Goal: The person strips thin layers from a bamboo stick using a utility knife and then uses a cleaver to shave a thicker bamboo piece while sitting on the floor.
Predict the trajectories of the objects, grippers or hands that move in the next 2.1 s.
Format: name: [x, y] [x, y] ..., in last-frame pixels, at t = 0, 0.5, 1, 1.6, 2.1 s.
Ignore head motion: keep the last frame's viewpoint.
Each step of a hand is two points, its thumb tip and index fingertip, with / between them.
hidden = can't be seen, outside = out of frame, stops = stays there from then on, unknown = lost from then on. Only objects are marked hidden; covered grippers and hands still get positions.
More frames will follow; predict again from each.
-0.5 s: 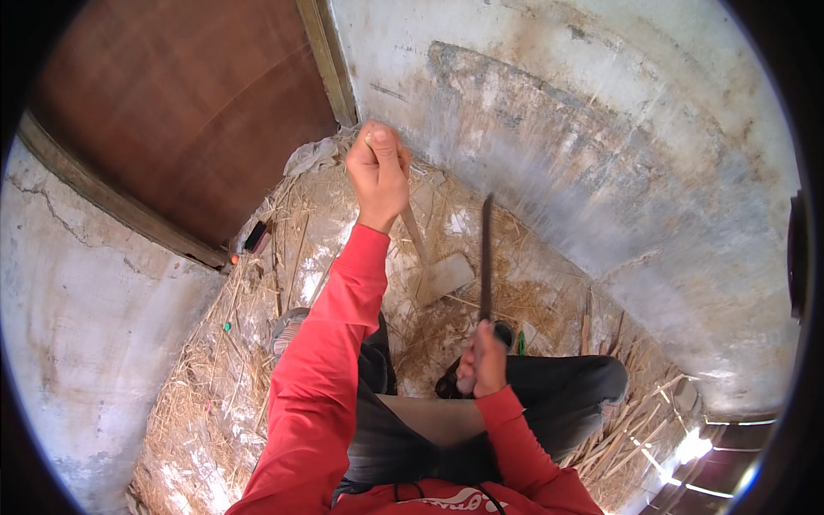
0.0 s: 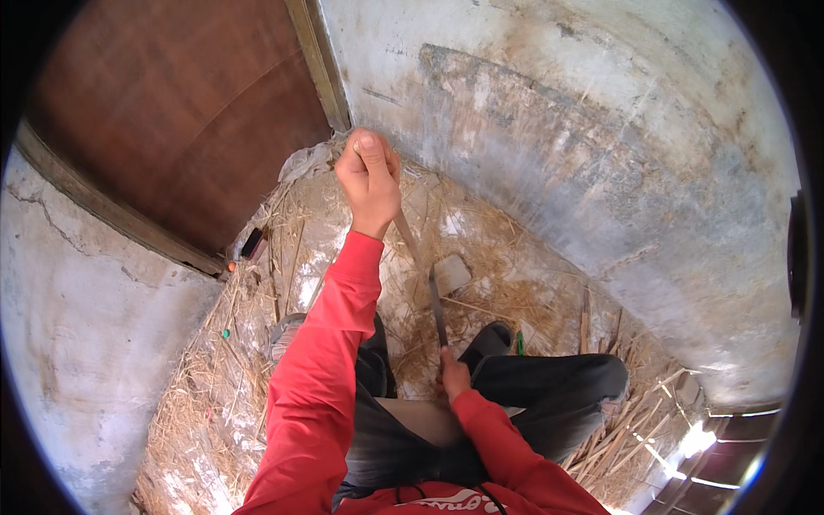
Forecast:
long bamboo piece: [400, 223] [385, 223] [386, 223] [375, 226] [387, 222]
dark metal cleaver: [438, 315] [450, 310] [444, 302] [442, 304] [450, 298]
left hand: [363, 135]/[382, 158] [338, 132]/[359, 155] [331, 142]/[353, 163] [305, 148]/[339, 165] [361, 138]/[369, 155]

